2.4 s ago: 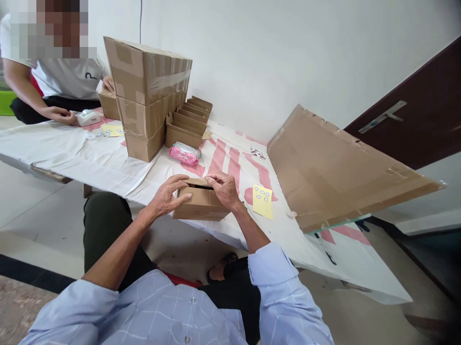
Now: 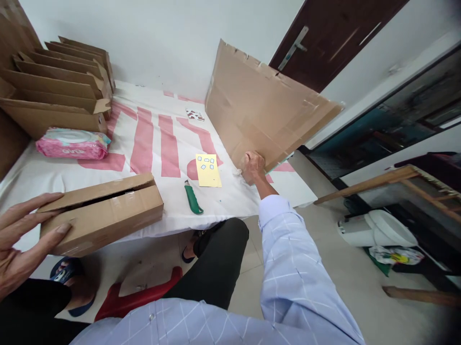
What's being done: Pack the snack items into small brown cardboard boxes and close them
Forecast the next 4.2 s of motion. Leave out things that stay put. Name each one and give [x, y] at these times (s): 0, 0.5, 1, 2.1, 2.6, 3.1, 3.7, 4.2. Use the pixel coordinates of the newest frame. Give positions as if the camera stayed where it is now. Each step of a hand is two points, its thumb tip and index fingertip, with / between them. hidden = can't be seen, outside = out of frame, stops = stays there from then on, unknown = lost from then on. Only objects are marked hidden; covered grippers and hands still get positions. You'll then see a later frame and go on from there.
small brown cardboard box: hidden hidden [104, 213] [104, 215] [99, 212] [102, 211] [107, 218] [103, 239]
right hand: [246, 156]/[242, 159] [236, 175]/[233, 176] [238, 176]/[235, 173] [190, 162]/[186, 161] [145, 219]/[144, 226] [114, 242]/[118, 239] [152, 215]/[160, 190] [153, 239]/[158, 212]

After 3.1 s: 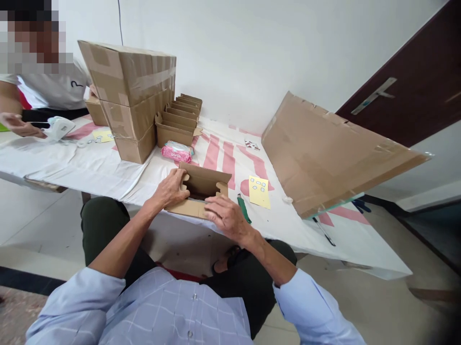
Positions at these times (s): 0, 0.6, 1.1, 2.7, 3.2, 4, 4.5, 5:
small brown cardboard box: [200, 193] [199, 197] [199, 208] [203, 188] [212, 163] [216, 162] stops
green and white snack carton: [201, 202] [201, 202] [201, 202] [203, 189] [236, 158] [187, 194] [182, 191] [181, 194]
left hand: [187, 191]/[189, 177] [176, 190]/[173, 174] [174, 216]/[164, 189] [191, 198]/[190, 173] [201, 168]/[203, 149] [185, 201]/[180, 183] [180, 197]/[174, 185] [177, 201]/[174, 184]
right hand: [203, 213]/[202, 213] [220, 208]/[227, 194] [216, 226]/[228, 207] [210, 191]/[208, 186] [237, 170]/[238, 162] [197, 196]/[199, 184] [188, 197]/[192, 184] [187, 198]/[191, 185]

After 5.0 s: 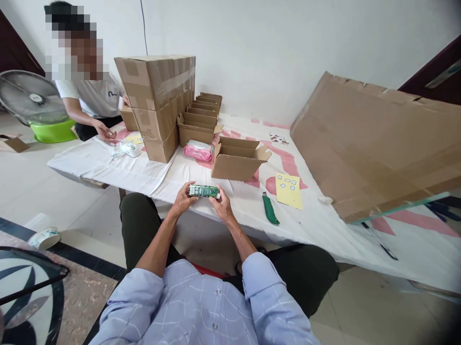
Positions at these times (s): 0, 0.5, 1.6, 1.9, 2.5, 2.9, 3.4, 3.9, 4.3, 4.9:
green and white snack carton: [204, 192] [203, 191] [204, 191] [205, 190] [211, 172] [211, 171] [212, 171] [212, 173] [208, 188] [204, 181]
left hand: [199, 199]/[196, 183] [199, 199]/[195, 183] [198, 198]/[195, 181] [198, 197]/[195, 179] [203, 180]/[198, 159] [205, 179]/[199, 156] [205, 179]/[199, 156] [205, 181]/[199, 160] [202, 195]/[200, 183] [197, 188]/[200, 173]
right hand: [209, 197]/[213, 184] [209, 197]/[213, 184] [209, 198]/[213, 185] [210, 197]/[214, 184] [216, 180]/[224, 164] [218, 179]/[225, 163] [218, 180]/[226, 163] [218, 182]/[226, 165] [213, 195]/[217, 181] [209, 187]/[210, 174]

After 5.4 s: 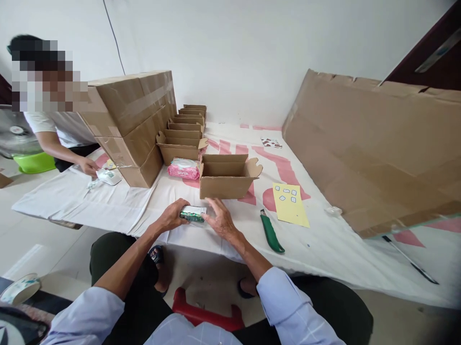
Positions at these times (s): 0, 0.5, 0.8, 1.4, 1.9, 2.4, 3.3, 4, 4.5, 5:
small brown cardboard box: [226, 178] [226, 178] [223, 175] [193, 196] [177, 175] [178, 173] [176, 165] [179, 159] stops
green and white snack carton: [193, 214] [207, 226] [202, 227] stops
left hand: [187, 222]/[190, 209] [203, 230]/[204, 211] [206, 194]/[201, 180] [176, 208]/[171, 205] [169, 196]/[158, 191] [190, 193]/[185, 199] [185, 183]/[180, 189] [188, 176]/[183, 180] [189, 176]/[184, 180] [192, 188]/[188, 186]
right hand: [204, 213]/[204, 199] [241, 187]/[247, 179] [237, 188]/[242, 179] [216, 210]/[219, 195] [197, 199]/[196, 185] [207, 236]/[204, 218] [212, 238]/[208, 221] [211, 237]/[210, 220] [210, 238]/[210, 221] [207, 237]/[209, 224]

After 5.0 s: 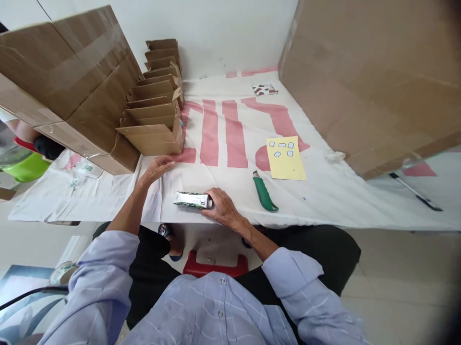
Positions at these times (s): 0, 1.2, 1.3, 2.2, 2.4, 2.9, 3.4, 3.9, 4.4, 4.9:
green and white snack carton: [193, 200] [171, 155] [174, 155] [166, 158] stops
yellow sticker sheet: [285, 157] [285, 157] [285, 157] [285, 157] [285, 157] [287, 165] [289, 173] stops
left hand: [177, 164]/[174, 162] [166, 162]/[163, 151] [166, 162]/[164, 153] [205, 190]/[207, 184] [235, 194]/[238, 188] [288, 203]/[283, 198] [290, 211]/[285, 205] stops
right hand: [202, 209]/[202, 196] [206, 202]/[205, 194] [205, 203]/[204, 195] [260, 201]/[263, 197] [274, 188]/[277, 183] [307, 175]/[303, 171] [296, 177]/[292, 170] [297, 173]/[292, 172] [294, 166]/[291, 162] [294, 165]/[291, 159]

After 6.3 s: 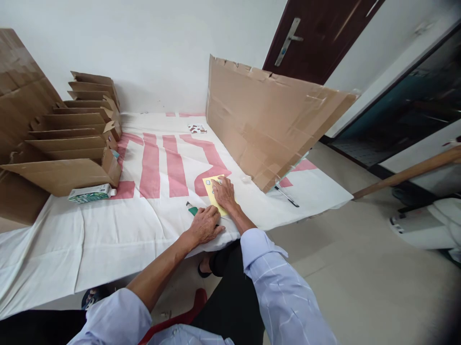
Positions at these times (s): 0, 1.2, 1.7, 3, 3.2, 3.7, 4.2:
left hand: [223, 227]/[219, 222] [221, 227]/[220, 220] [215, 231]/[220, 219] [270, 322]/[265, 321] [268, 336]/[261, 333] [260, 315]/[254, 315] outside
right hand: [215, 186]/[211, 181] [216, 193]/[212, 191] [229, 188]/[226, 184] [225, 198]/[227, 193] [225, 199]/[227, 194] [231, 195]/[231, 191] [221, 197]/[227, 190]

